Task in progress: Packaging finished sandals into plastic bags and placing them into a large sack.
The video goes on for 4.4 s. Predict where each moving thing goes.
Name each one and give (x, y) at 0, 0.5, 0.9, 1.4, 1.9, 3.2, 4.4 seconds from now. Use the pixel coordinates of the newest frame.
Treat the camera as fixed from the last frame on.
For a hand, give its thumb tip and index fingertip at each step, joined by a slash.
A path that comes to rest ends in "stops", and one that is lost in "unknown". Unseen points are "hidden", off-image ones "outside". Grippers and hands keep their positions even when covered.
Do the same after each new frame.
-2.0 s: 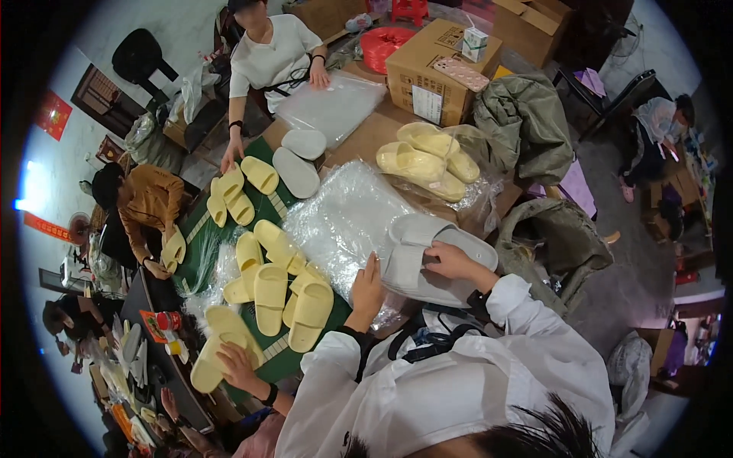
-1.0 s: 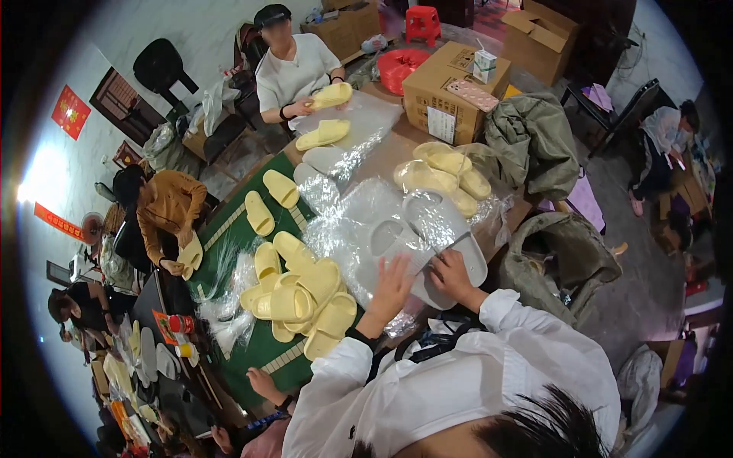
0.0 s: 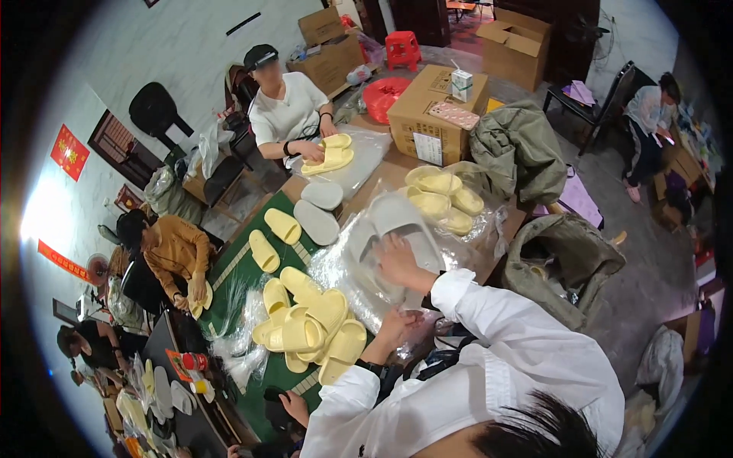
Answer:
pair of gray sandals: (395, 246) (406, 259) (418, 267) (369, 173) (428, 197) (571, 204) (598, 294)
clear plastic bag: (392, 254) (416, 268) (422, 274) (364, 179) (435, 202) (586, 213) (606, 296)
bunch of bagged yellow sandals: (443, 199) (443, 199) (443, 199) (443, 199) (443, 199) (572, 267) (600, 338)
large green woven sack: (559, 269) (559, 269) (559, 269) (559, 269) (559, 269) (544, 325) (537, 279)
left hand: (413, 317)/(405, 299) (423, 297)/(418, 281) (441, 313)/(442, 298) (396, 233)/(386, 208) (443, 290)/(444, 282) (512, 315)/(525, 295) (493, 301)/(492, 300)
right hand: (380, 263)/(378, 242) (452, 272)/(445, 288) (427, 272)/(419, 276) (388, 182)/(386, 157) (453, 210)/(460, 208) (619, 203)/(612, 201) (616, 303)/(615, 305)

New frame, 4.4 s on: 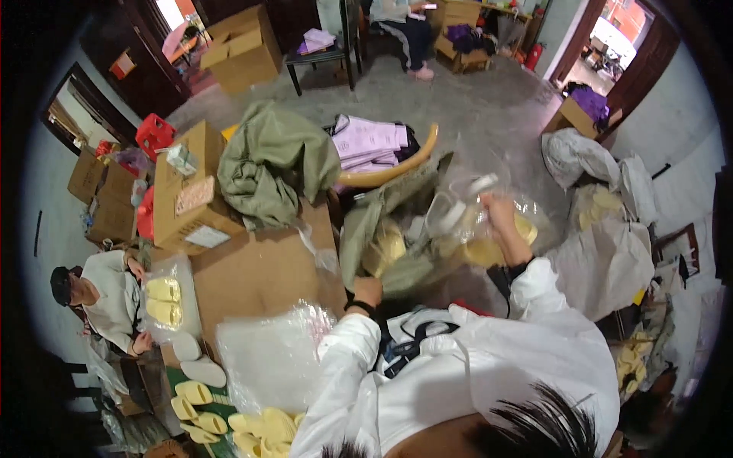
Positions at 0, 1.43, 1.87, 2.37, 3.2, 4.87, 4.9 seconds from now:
pair of gray sandals: (456, 208) (414, 196) (386, 219) (374, 206) (403, 222) (399, 228) (399, 228)
clear plastic bag: (464, 208) (420, 197) (397, 223) (389, 212) (408, 222) (410, 230) (410, 230)
bunch of bagged yellow sandals: (495, 238) (455, 237) (423, 222) (418, 215) stops
large green woven sack: (395, 235) (400, 234) (412, 225) (406, 216) (407, 234) (409, 252) (409, 251)
left hand: (375, 291)/(373, 290) (389, 295)/(386, 295) (403, 308)/(396, 305) (394, 308)/(389, 301) (376, 289)/(366, 283) (346, 288)/(342, 296) (345, 288)/(342, 296)
right hand: (482, 199)/(483, 201) (426, 232)/(426, 236) (409, 245)/(408, 245) (414, 258)/(412, 260) (424, 241)/(424, 235) (446, 257)/(446, 255) (446, 257)/(446, 255)

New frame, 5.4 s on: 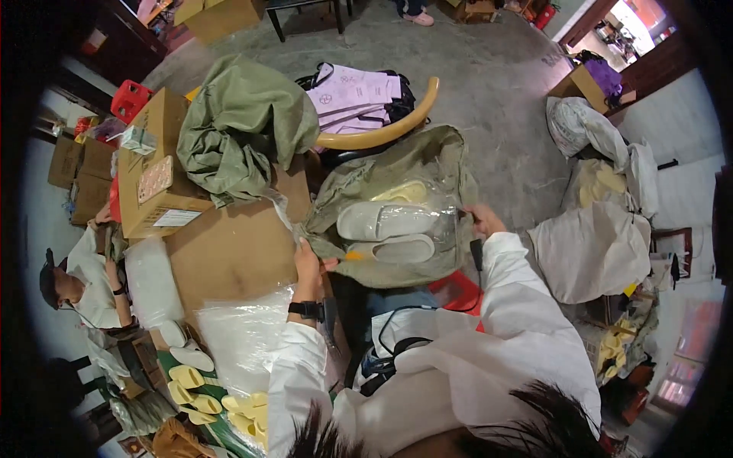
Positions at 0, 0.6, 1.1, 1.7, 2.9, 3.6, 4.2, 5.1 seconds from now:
large green woven sack: (392, 208) (381, 208) (375, 206) (372, 186) (380, 207) (370, 227) (378, 232) (392, 222)
red plastic stool: (458, 295) (458, 295) (458, 295) (458, 295) (458, 295) (458, 295) (458, 295) (510, 322)
left hand: (301, 238)/(311, 238) (264, 239)/(278, 238) (269, 247)/(284, 250) (271, 227)/(283, 227) (345, 284)/(350, 279) (325, 288)/(328, 279) (326, 282)/(329, 274) (314, 291)/(312, 276)
right hand: (464, 207)/(463, 208) (483, 169)/(496, 162) (360, 187)/(354, 182) (351, 142)/(348, 119) (416, 245)/(407, 213) (453, 239)/(453, 222) (499, 307)/(507, 293) (455, 339)/(458, 337)

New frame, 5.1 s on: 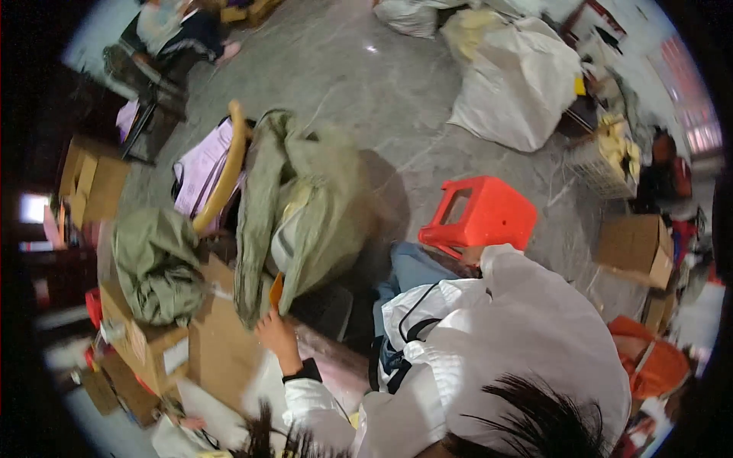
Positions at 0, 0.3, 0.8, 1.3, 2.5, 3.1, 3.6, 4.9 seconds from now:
large green woven sack: (300, 215) (311, 209) (308, 205) (297, 206) (296, 224) (280, 200) (283, 185) (272, 176)
red plastic stool: (481, 215) (493, 220) (501, 219) (505, 163) hidden hidden hidden hidden
left hand: (284, 318)/(272, 308) (276, 310)/(267, 290) (286, 288)/(283, 278) (297, 314)/(294, 305) (318, 354)/(311, 355) (286, 320)/(274, 323) (263, 226)/(239, 232) (207, 233)/(203, 242)
right hand: (455, 263)/(458, 258) (447, 257)/(449, 255) (452, 256)/(458, 259) (363, 191)/(359, 174) (280, 163)/(285, 162) (232, 124)/(231, 122) (235, 117)/(242, 120) (285, 162)/(267, 161)

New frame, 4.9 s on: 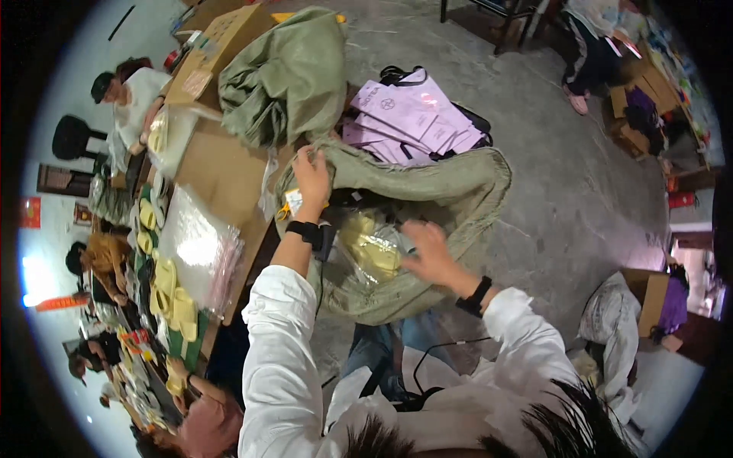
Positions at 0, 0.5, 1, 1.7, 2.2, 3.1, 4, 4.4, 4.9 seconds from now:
large green woven sack: (395, 229) (267, 213) stops
pair of black sandals: hidden (146, 291) (146, 291) (146, 291) (137, 294) (207, 255) (204, 252) (191, 252) (201, 289)
left hand: (322, 155)/(313, 149) (309, 334)/(305, 325) (225, 362)/(217, 356) (176, 342)/(173, 342) (156, 323)/(159, 319) (234, 293)/(229, 283) (238, 295)/(236, 282) (220, 280)/(217, 270) (208, 274)/(208, 271)
right hand: (404, 255)/(409, 227) (371, 291)/(379, 270) (237, 331)/(232, 323) (147, 261)/(153, 257) (149, 267)/(149, 264) (203, 204)/(205, 202) (221, 257)/(224, 247) (224, 243)/(219, 237) (229, 281)/(228, 278)

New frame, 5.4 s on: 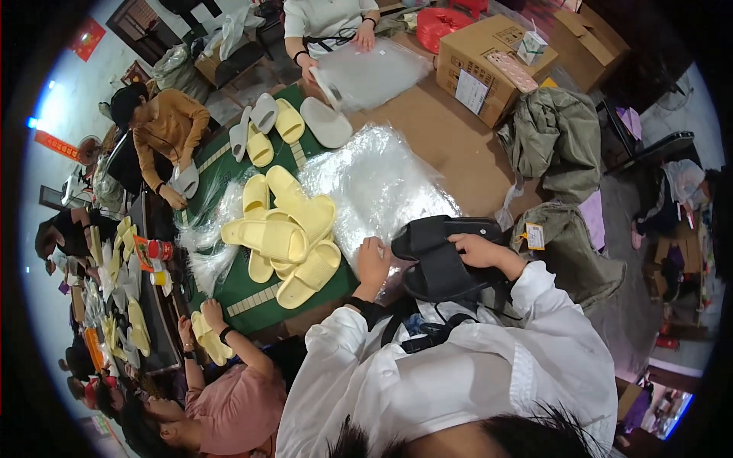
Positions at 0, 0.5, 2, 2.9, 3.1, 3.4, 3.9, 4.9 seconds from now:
pair of black sandals: (447, 256) (453, 239) (410, 210) (392, 191) (370, 203) (389, 199) (449, 114) (436, 148)
clear plastic bag: (378, 197) (375, 201) (372, 202) (388, 205) (371, 219) (397, 202) (453, 118) (440, 151)
pair of yellow sandals: (295, 232) (295, 232) (295, 232) (295, 232) (295, 232) (295, 232) (296, 233) (315, 185)
left hand: (386, 247)/(381, 247) (388, 248)/(385, 246) (408, 233)/(408, 228) (430, 247)/(431, 244) (419, 222)/(418, 217) (429, 231)/(427, 219) (291, 248)/(276, 236) (260, 200)/(270, 199)
right hand: (458, 259)/(450, 255) (457, 245)/(457, 241) (429, 231)/(430, 224) (402, 198)/(401, 176) (434, 255)/(413, 229) (450, 158)/(443, 154) (479, 135)/(474, 131) (353, 236)/(372, 205)

